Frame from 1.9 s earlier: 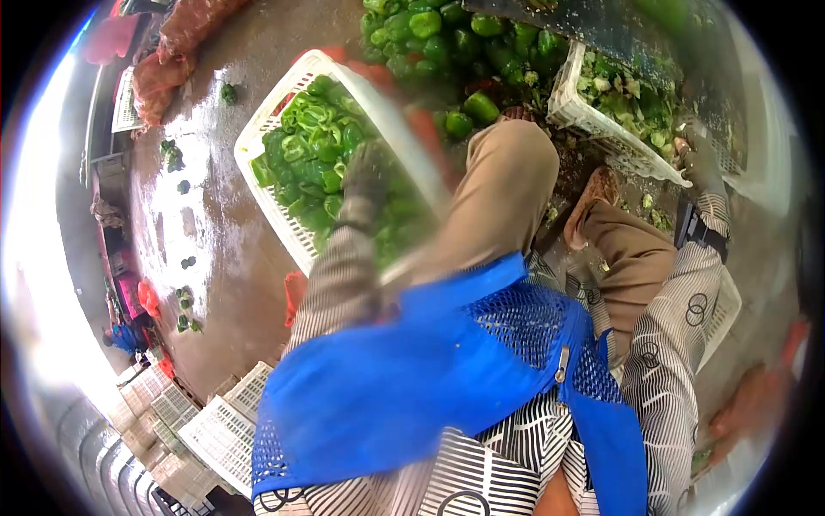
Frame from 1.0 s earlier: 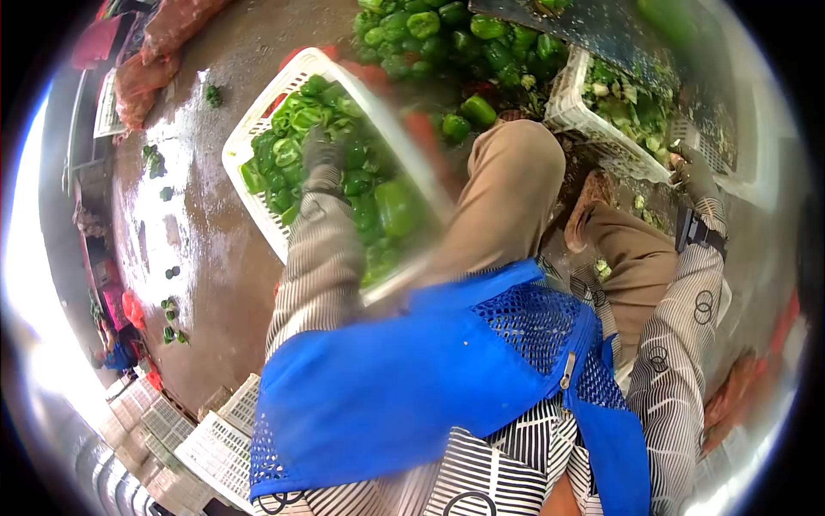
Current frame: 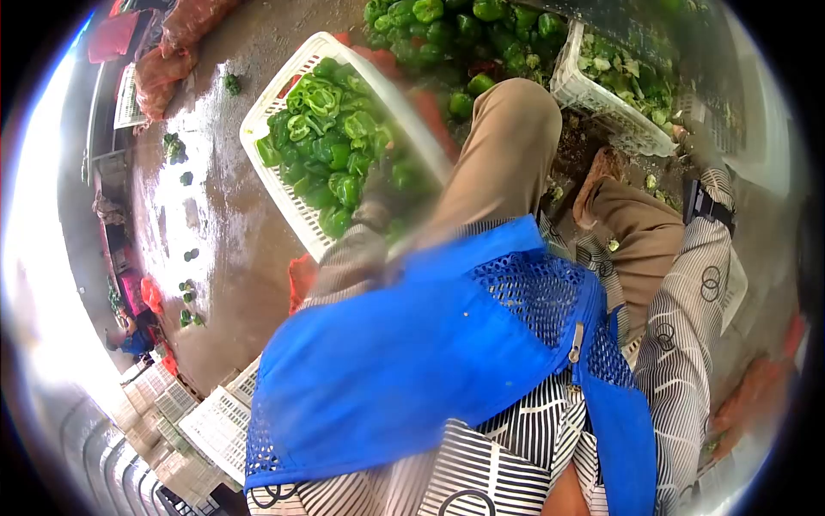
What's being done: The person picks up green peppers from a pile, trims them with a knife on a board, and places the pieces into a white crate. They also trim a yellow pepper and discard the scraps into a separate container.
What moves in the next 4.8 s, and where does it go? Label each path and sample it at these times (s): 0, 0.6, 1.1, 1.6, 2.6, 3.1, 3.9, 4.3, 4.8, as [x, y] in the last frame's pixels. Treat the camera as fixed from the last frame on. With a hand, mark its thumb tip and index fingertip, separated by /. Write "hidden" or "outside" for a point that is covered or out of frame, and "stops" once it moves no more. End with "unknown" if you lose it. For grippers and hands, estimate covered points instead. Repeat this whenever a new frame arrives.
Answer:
cored green pepper piece: outside outside outside outside [642, 12] [710, 63] [680, 56] [685, 58] [724, 93]
left hand: [409, 170]/[407, 140] [416, 221]/[417, 188] [390, 136]/[383, 104] [397, 98]/[391, 74] [629, 17]/[630, 7] [692, 69]/[704, 58] [676, 34]/[681, 56] [689, 59]/[687, 65] [691, 101]/[695, 46]
right hand: [673, 123]/[673, 117] [676, 129]/[675, 120] [679, 135]/[676, 126] [687, 141]/[684, 131] [692, 82]/[698, 72] [708, 92]/[727, 66] [696, 76]/[700, 45] [690, 68]/[696, 50] [725, 111]/[731, 106]

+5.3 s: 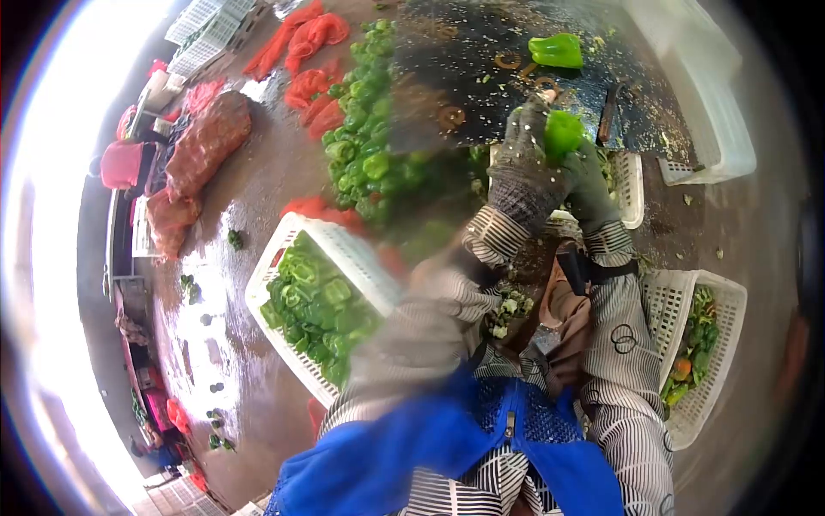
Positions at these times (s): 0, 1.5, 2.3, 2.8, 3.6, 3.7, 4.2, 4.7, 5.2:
long green pepper, split open: [556, 50] [570, 53] [523, 106] [482, 110] [507, 121] [535, 134] [587, 152] [573, 106] hidden
left hand: [567, 146]/[546, 93] [579, 48]/[565, 27] [534, 106]/[542, 76] [490, 123]/[485, 101] [514, 120]/[515, 116] [544, 150]/[544, 128] [575, 151]/[570, 133] [558, 180]/[556, 151] [506, 128]/[511, 122]
right hand: [552, 144]/[549, 120] [627, 139]/[637, 128] [548, 111]/[544, 103] [553, 97]/[557, 88] [555, 113]/[549, 102] [563, 116]/[557, 103] [636, 134]/[626, 124] [585, 133]/[590, 116] [532, 72]/[530, 64]

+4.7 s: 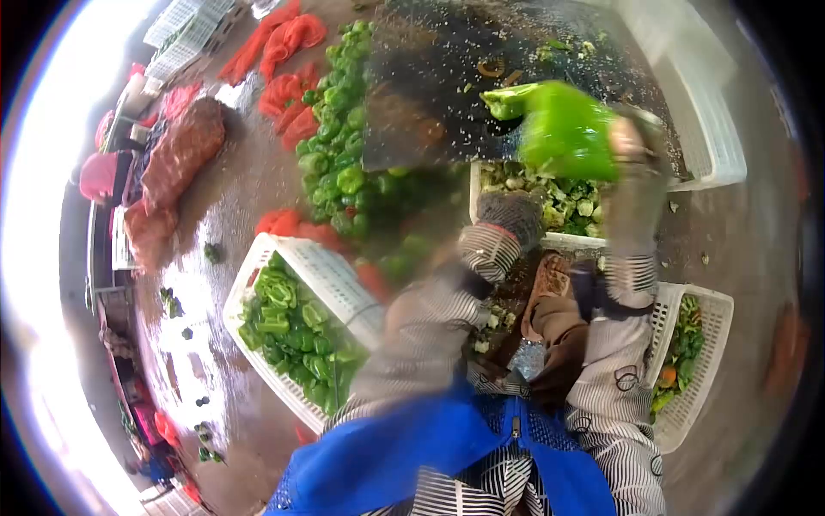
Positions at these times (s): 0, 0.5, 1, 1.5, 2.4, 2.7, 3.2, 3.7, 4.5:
green pepper half: [509, 101] [505, 103] [542, 178] [600, 178] [567, 187] [570, 186] [605, 172] [356, 144] hidden
left hand: [548, 217]/[547, 184] [492, 155]/[497, 147] [519, 170]/[508, 134] [589, 175]/[570, 144] [573, 213]/[594, 166] [599, 213]/[604, 189] [602, 191]/[602, 191] [400, 151]/[417, 150] [360, 168]/[347, 157]
right hand: [583, 167]/[588, 146] [521, 86]/[519, 77] [537, 193]/[541, 165] [640, 149]/[629, 134] [609, 158]/[604, 154] [625, 154]/[613, 150] [624, 157]/[621, 149] [333, 148]/[335, 133] [626, 122]/[628, 108]

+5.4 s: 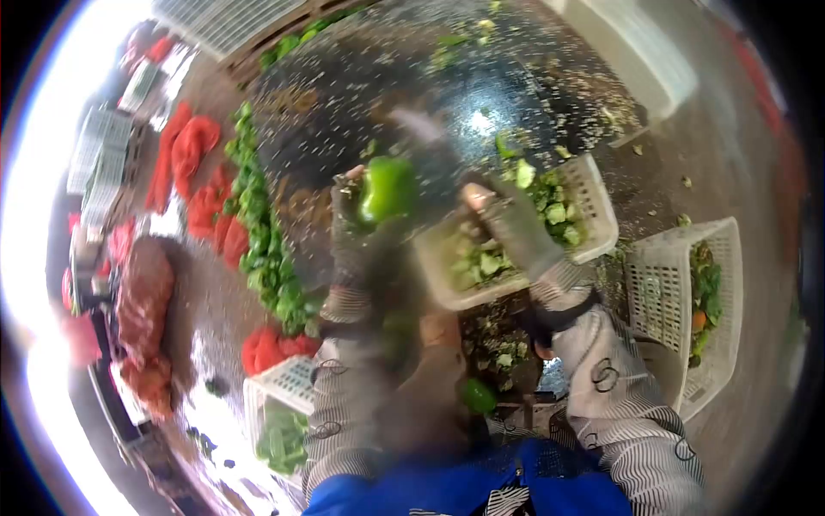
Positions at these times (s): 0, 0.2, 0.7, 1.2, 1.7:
whole round green pepper: [385, 190] [425, 182] [409, 188] [413, 185] [435, 190]
left hand: [408, 210]/[373, 166] [436, 203]/[411, 164] [411, 203]/[390, 181] [418, 200]/[380, 171] [418, 144]/[385, 123]
right hand: [468, 183]/[457, 182] [461, 201]/[469, 182] [456, 245]/[456, 208] [467, 236]/[471, 214] [480, 243]/[479, 221]

